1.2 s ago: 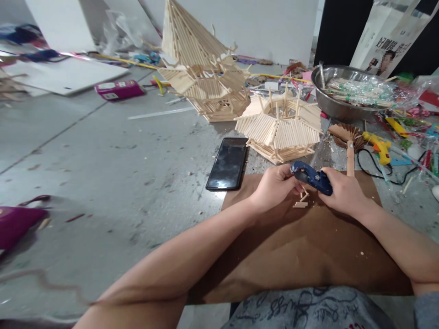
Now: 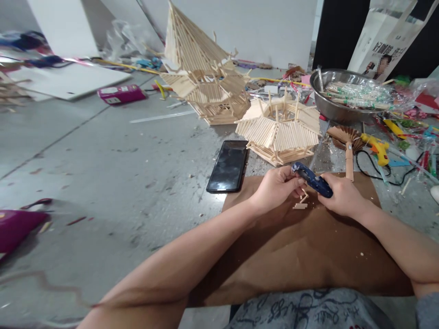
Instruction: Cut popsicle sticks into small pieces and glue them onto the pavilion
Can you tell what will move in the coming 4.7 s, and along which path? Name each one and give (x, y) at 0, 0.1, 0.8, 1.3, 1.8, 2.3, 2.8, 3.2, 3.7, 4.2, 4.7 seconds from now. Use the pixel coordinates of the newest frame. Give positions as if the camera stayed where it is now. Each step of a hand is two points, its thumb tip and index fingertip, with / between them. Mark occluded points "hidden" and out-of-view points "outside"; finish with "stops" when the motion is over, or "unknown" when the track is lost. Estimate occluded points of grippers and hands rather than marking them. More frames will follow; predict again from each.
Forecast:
blue cutting pliers: (320, 186) (321, 185) (340, 170) (325, 180) (323, 182) (329, 173) (322, 182) stops
right hand: (320, 193)/(315, 182) (320, 194)/(316, 182) (340, 178)/(333, 158) (321, 187)/(321, 170) (318, 190)/(320, 175) (327, 182)/(325, 165) (320, 188)/(317, 170) (318, 189)/(319, 172) (318, 187)/(320, 173) (319, 188)/(322, 176) (319, 188)/(323, 179)

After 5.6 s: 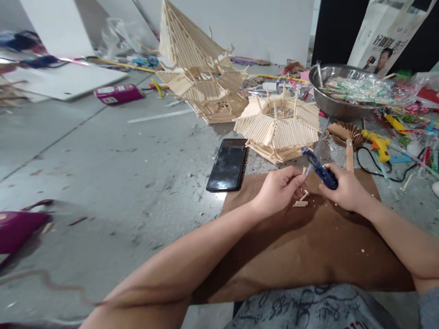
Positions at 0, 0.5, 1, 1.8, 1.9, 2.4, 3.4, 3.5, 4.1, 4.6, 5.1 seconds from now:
left hand: (306, 176)/(303, 185) (298, 179)/(301, 187) (295, 182)/(301, 190) (295, 184)/(302, 191) (296, 184)/(302, 191) (298, 184)/(302, 192) (301, 184)/(303, 191) (300, 184)/(302, 192) (306, 181)/(303, 189) (302, 180)/(303, 189) (297, 181)/(301, 189)

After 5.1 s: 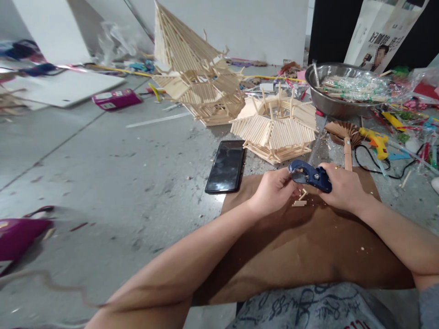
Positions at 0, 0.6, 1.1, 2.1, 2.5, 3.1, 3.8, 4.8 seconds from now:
small wooden stick piece: hidden hidden hidden hidden (304, 176) (294, 173) hidden (281, 152)
left hand: (295, 181)/(299, 189) (294, 181)/(298, 190) (298, 183)/(301, 192) (301, 184)/(301, 190) (305, 182)/(302, 190) (298, 181)/(300, 188) (297, 183)/(300, 191) (280, 156)/(277, 165)
right hand: (314, 186)/(317, 170) (315, 187)/(317, 172) (317, 185)/(320, 175) (319, 186)/(321, 179) (320, 186)/(317, 183) (314, 184)/(318, 170) (316, 187)/(319, 177) (316, 190)/(322, 167)

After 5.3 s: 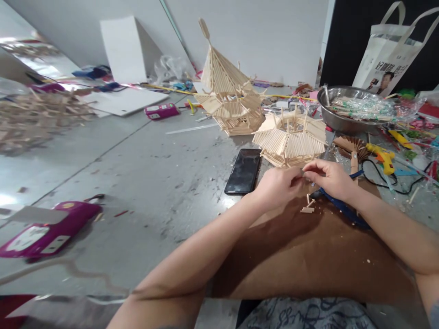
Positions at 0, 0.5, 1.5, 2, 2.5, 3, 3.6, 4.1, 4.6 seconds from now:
small wooden stick piece: (303, 172) (306, 168) (279, 150) (281, 151) (280, 151) (282, 151) hidden hidden (280, 151)
left hand: (299, 180)/(296, 187) (304, 174)/(304, 172) (274, 152)/(272, 157) (276, 155)/(271, 162) (276, 154)/(272, 160) (278, 154)/(273, 160) (280, 156)/(278, 155) (280, 154)/(280, 153) (276, 152)/(276, 153)
right hand: (304, 175)/(302, 174) (305, 166)/(307, 170) (334, 168)/(332, 170) (342, 165)/(340, 165) (352, 156)/(351, 158) (323, 163)/(319, 163) (278, 153)/(277, 152) (279, 152)/(278, 152) (292, 151)/(287, 146)

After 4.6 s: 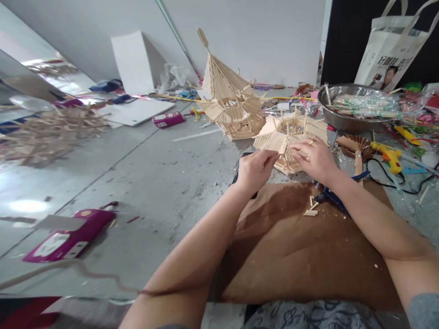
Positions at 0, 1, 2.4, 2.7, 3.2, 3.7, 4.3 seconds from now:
blue cutting pliers: (335, 199) hidden (353, 175) (370, 156) (349, 173) (331, 187) (325, 188)
small wooden stick piece: (281, 154) (294, 161) (308, 166) (310, 163) (317, 182) (308, 174) hidden
left hand: (277, 155)/(277, 156) (292, 157)/(285, 166) (311, 169)/(309, 176) (312, 168)/(309, 175) (320, 187)/(319, 191) (314, 180)/(312, 180) (315, 182)/(314, 184)
right hand: (293, 154)/(288, 148) (302, 164)/(296, 158) (357, 190)/(359, 180) (366, 180)/(359, 173) unknown

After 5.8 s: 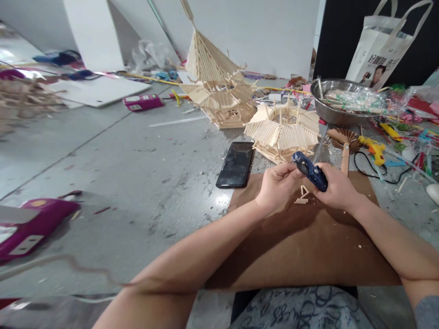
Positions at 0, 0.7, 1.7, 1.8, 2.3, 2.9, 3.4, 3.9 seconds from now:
right hand: (313, 188)/(311, 172) (313, 187)/(314, 176) (313, 186)/(313, 174) (313, 186)/(314, 175) (311, 186)/(316, 178) (313, 186)/(313, 175) (312, 183)/(317, 178) (313, 179)/(316, 165)

